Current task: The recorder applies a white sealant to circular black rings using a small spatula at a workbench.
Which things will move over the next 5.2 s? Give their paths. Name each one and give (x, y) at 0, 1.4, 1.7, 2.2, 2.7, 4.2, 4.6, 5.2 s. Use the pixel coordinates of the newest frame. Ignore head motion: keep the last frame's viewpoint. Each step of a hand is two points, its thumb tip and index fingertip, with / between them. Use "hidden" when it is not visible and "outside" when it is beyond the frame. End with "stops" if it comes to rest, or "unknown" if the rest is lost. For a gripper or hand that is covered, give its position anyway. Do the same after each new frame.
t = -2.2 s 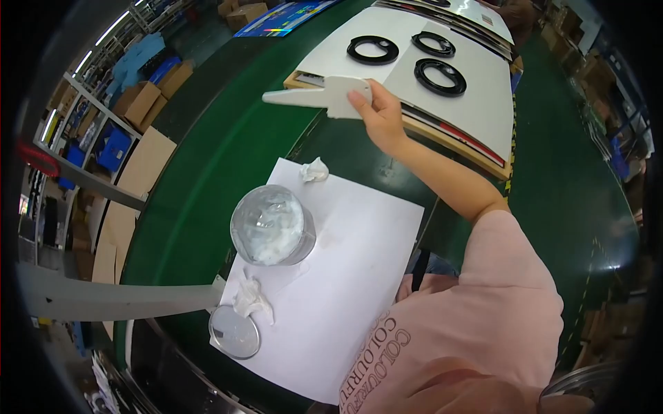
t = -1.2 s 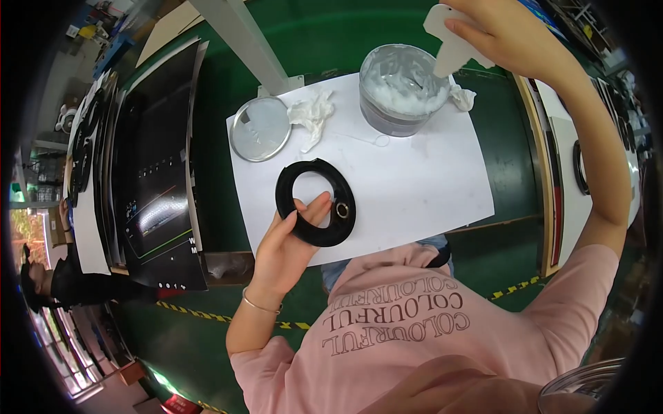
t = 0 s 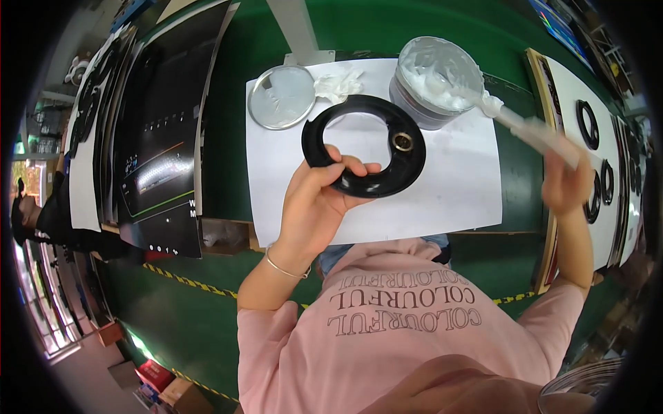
white plastic spatula: (526, 130) (510, 137) (494, 147) (486, 141) (481, 122) (465, 169) (470, 171) (466, 176)
black plastic ring: (364, 146) (364, 136) (366, 137) (369, 136) (362, 131) (354, 140) (358, 142) (360, 142)
left hand: (333, 168)/(338, 159) (357, 182)/(351, 164) (365, 192)/(357, 174) (371, 194)/(367, 179) (359, 181)/(354, 168) (337, 168)/(341, 166) (352, 179)/(351, 170) (358, 180)/(355, 169)
right hand: (543, 146)/(546, 129) (546, 173)/(551, 159) (537, 163)/(535, 151) (523, 145)/(520, 126) (510, 126)/(493, 119) (505, 196)/(500, 182) (507, 194)/(502, 182) (505, 201)/(500, 188)

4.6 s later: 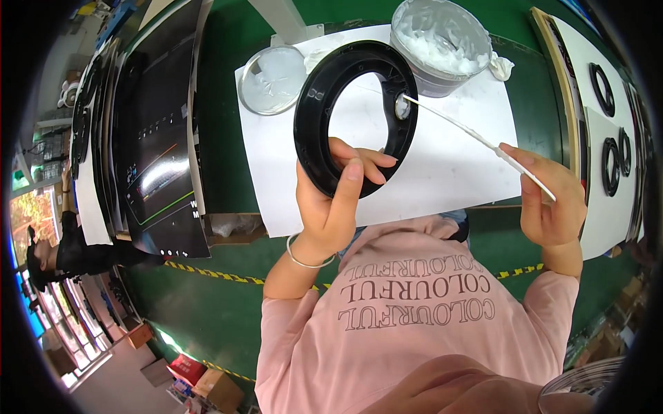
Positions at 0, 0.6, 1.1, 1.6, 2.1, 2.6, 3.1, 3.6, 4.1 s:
white plastic spatula: (487, 145) (482, 151) (534, 75) (539, 106) (491, 141) (492, 140) (485, 141) (483, 138) (497, 133)
left hand: (353, 161)/(351, 151) (359, 161)/(355, 150) (333, 147)/(337, 136) (322, 145)/(325, 125) (358, 161)/(341, 164) (352, 159)/(334, 160) (361, 164)/(345, 167) (367, 162)/(351, 171) (347, 147)/(332, 156)
right hand: (530, 171)/(524, 158) (528, 179)/(522, 166) (569, 108)/(566, 89) (561, 146)/(558, 133) (541, 169)/(535, 156) (542, 168)/(533, 157) (531, 167)/(523, 153) (516, 147)/(510, 133) (536, 154)/(537, 137)

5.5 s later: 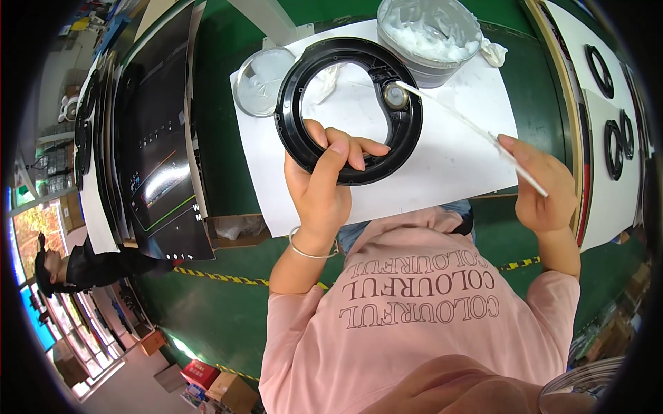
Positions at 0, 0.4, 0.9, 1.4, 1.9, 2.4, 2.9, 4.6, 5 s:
white plastic spatula: (482, 135) (463, 149) (466, 135) (490, 131) (490, 123) (492, 119) (466, 144) (476, 138) (481, 132)
black plastic ring: (348, 111) (347, 112) (352, 111) (352, 110) (350, 110) (366, 115) (350, 113) stops
left hand: (340, 141)/(326, 148) (338, 142)/(323, 150) (344, 141)/(327, 148) (345, 141)/(328, 149) (354, 146)/(337, 153) (373, 157)/(363, 156) (352, 148)/(339, 154) (347, 140)/(330, 143) (359, 149)/(343, 154)
right hand: (519, 167)/(512, 149) (499, 184)/(501, 171) (505, 176)/(506, 164) (530, 158)/(530, 140) (531, 129)/(527, 109) (531, 123)/(531, 102) (517, 169)/(505, 156) (520, 183)/(517, 160) (521, 151)/(520, 133)

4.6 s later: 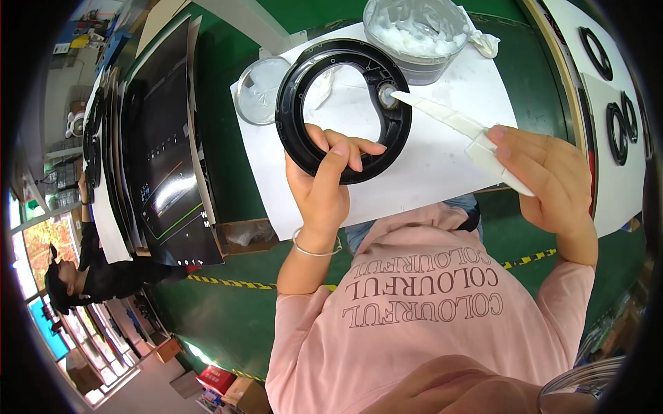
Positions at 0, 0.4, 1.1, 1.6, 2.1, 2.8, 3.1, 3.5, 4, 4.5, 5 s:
white plastic spatula: (466, 130) (473, 124) (500, 67) (516, 98) (493, 128) (457, 139) (472, 128) (469, 131) (474, 88) (506, 112) (494, 3)
black plastic ring: (343, 111) (343, 113) (339, 117) (337, 118) (348, 113) (348, 109) (348, 109) (348, 110) (348, 108) (354, 112) (450, 125)
left hand: (341, 142)/(325, 146) (353, 150)/(338, 156) (324, 145)/(316, 146) (309, 145)/(305, 141) (344, 145)/(328, 152) (346, 142)/(332, 148) (343, 142)/(329, 149) (348, 145)/(333, 157) (339, 139)/(327, 146) (323, 138)/(321, 135) (423, 143)/(413, 134)
right hand: (515, 172)/(509, 148) (516, 140)/(512, 121) (539, 82)/(532, 64) (538, 130)/(534, 122) (537, 159)/(527, 140) (496, 188)/(493, 164) (509, 179)/(507, 157) (515, 169)/(508, 151) (521, 96)/(509, 80) (527, 143)/(522, 133) (517, 38)/(515, 22)

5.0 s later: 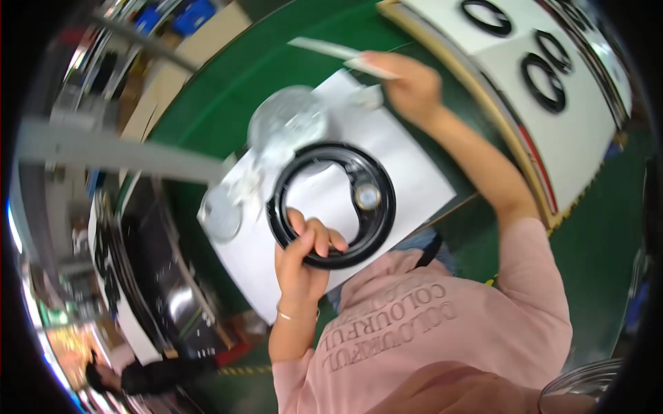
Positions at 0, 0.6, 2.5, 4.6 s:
white plastic spatula: (347, 55) (320, 63) (368, 41) (352, 71)
black plastic ring: (331, 205) (482, 11) hidden hidden
black plastic ring: hidden hidden (113, 301) (261, 268)
left hand: (311, 232)/(304, 227) outside/(500, 3) (113, 292)/(120, 302) (271, 290)/(264, 268)
right hand: (386, 71)/(372, 60) (355, 87)/(344, 74) (403, 58)/(394, 46) (341, 31)/(336, 30)

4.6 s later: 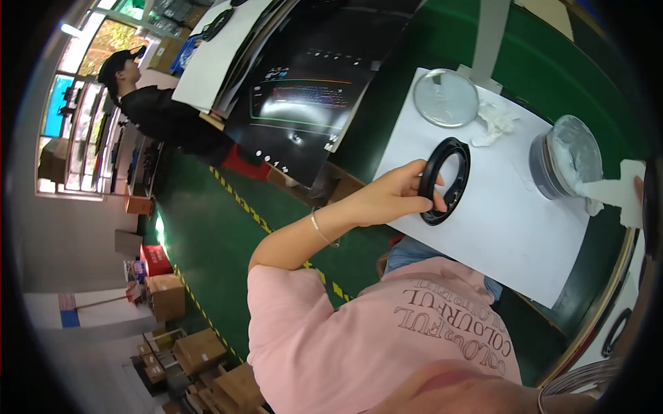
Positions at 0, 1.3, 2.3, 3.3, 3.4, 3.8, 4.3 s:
white plastic spatula: (616, 193) (559, 235) (574, 228) (570, 226) (570, 229) (564, 233) (574, 229)
black plastic ring: (444, 181) (504, 180) (502, 168) stops
left hand: (429, 205)/(443, 183) (471, 171)/(479, 164) (480, 192)/(484, 174) (483, 197)/(483, 182) (482, 198)/(482, 183) (485, 199)/(485, 186) (479, 193)/(480, 174)
right hand: (638, 182)/(634, 170) (571, 274)/(575, 275) (597, 254)/(599, 246) (596, 240)/(597, 227) (592, 249)/(599, 233) (583, 256)/(590, 246) (598, 255)/(608, 243)

